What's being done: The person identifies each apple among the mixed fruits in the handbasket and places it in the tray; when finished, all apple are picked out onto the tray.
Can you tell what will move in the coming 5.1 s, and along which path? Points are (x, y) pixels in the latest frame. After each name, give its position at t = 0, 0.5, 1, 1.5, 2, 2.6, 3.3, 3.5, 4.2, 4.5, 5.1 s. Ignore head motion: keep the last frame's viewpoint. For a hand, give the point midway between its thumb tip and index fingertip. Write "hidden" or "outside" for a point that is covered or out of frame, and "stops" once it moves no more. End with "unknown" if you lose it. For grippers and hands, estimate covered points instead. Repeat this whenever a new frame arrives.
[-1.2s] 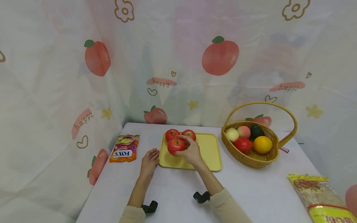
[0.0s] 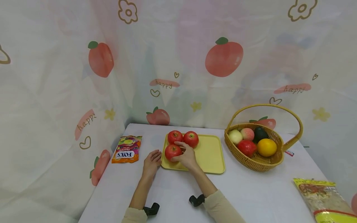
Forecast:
right hand: (179, 149) (180, 148) (188, 144) (203, 137) (220, 133) (241, 131) (250, 133) (252, 134) (250, 140) stops

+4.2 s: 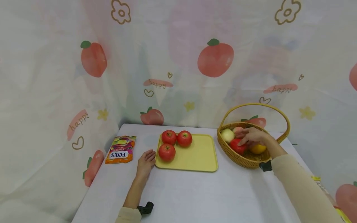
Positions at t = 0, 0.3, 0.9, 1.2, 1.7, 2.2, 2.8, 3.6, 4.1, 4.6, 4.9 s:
red apple: (238, 146) (238, 146) (237, 146) (239, 145) (242, 141) (242, 137) (231, 134) (215, 136) (207, 140) (202, 142) (198, 144)
right hand: (242, 138) (242, 140) (241, 139) (243, 137) (247, 133) (247, 129) (235, 127) (222, 129) (213, 134) (207, 137) (202, 139)

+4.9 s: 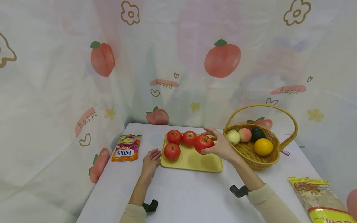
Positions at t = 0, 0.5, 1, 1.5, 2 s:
red apple: (204, 144) (200, 146) (197, 147) (195, 149) (194, 152)
right hand: (208, 139) (204, 141) (201, 142) (200, 144) (199, 147)

